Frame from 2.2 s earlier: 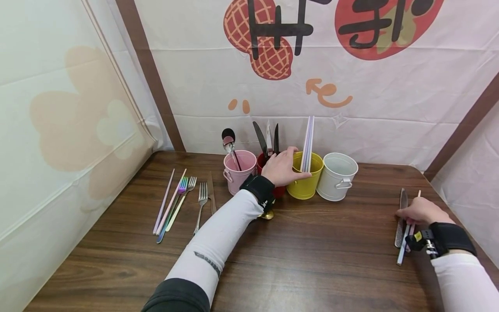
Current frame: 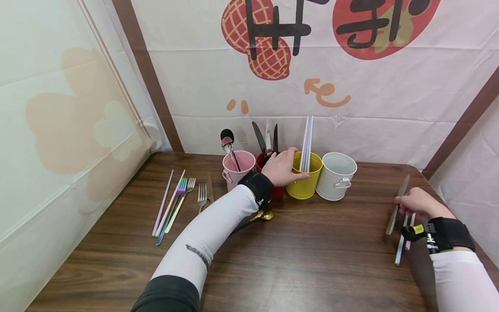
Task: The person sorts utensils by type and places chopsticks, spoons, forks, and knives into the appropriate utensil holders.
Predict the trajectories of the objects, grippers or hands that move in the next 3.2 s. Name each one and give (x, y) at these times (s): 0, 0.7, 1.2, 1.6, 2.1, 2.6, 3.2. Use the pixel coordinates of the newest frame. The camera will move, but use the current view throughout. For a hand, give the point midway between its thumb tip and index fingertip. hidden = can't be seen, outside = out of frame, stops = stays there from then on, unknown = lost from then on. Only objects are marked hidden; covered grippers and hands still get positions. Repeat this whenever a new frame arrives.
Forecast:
silver table knife: (398, 205) (388, 144) (350, 123) (315, 137) (295, 147) (288, 155) (275, 147)
left hand: (292, 163) (260, 158) stops
right hand: (386, 206) (372, 148) (329, 131) (296, 142) (280, 156) (277, 160) (294, 156)

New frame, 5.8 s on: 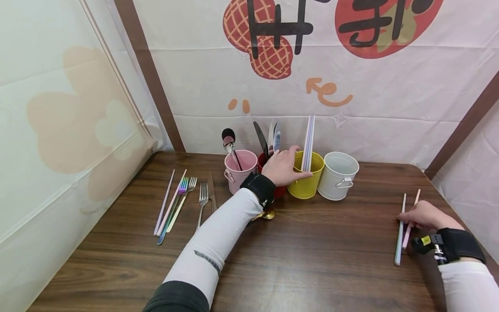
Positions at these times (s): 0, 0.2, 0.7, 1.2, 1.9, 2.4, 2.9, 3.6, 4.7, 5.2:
light blue chopstick: (401, 228) (400, 224) (398, 199) (392, 158) (368, 121) (331, 148) (317, 151) hidden hidden hidden
right hand: (392, 222) (393, 218) (389, 194) (385, 155) (353, 121) (322, 143) (316, 153) (343, 154) unknown

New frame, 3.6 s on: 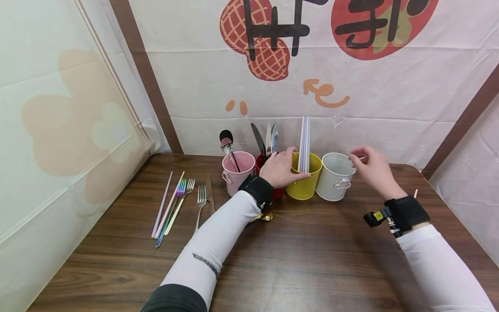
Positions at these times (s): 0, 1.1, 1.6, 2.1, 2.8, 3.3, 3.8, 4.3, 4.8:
pink chopstick: (416, 194) hidden hidden (407, 207) (401, 144) (381, 119) (346, 133) (326, 147) (319, 150)

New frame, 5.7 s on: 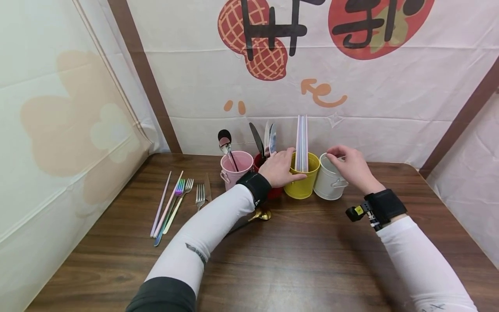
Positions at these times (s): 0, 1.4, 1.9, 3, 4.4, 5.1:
gold spoon with green handle: (246, 224) (246, 222) (242, 219) (209, 135) (228, 159) (241, 160)
left hand: (290, 163) (235, 224) (230, 221) (202, 137) (211, 158) (202, 163)
right hand: (317, 155) (256, 163) (244, 163) (237, 163) stops

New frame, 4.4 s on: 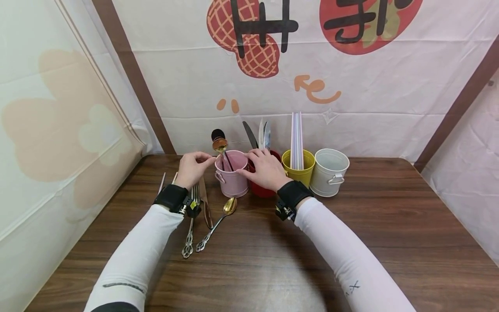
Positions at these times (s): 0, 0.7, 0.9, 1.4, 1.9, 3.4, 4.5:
gold spoon with green handle: (222, 159) (236, 159) stops
gold spoon with ornate silver handle: (217, 224) (217, 224) (217, 224) (217, 224) (217, 224) (210, 223) (190, 149)
left hand: (204, 159) (196, 164) (199, 177) (202, 214) (207, 224) (203, 220) (183, 146)

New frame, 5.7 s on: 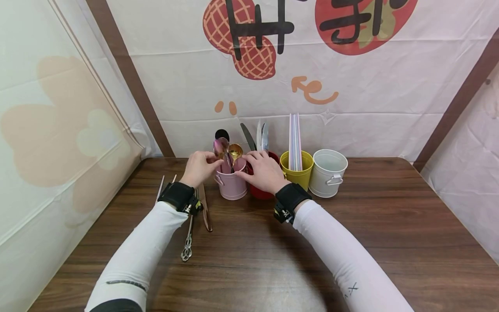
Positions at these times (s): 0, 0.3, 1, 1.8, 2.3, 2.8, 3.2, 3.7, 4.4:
rose gold table knife: (205, 205) (205, 205) (205, 205) (206, 205) (206, 204) (206, 205) (203, 201) (194, 187) (196, 135)
left hand: (211, 161) (207, 159) (190, 179) (195, 205) (194, 204) (195, 204) (191, 205) (184, 192) (191, 148)

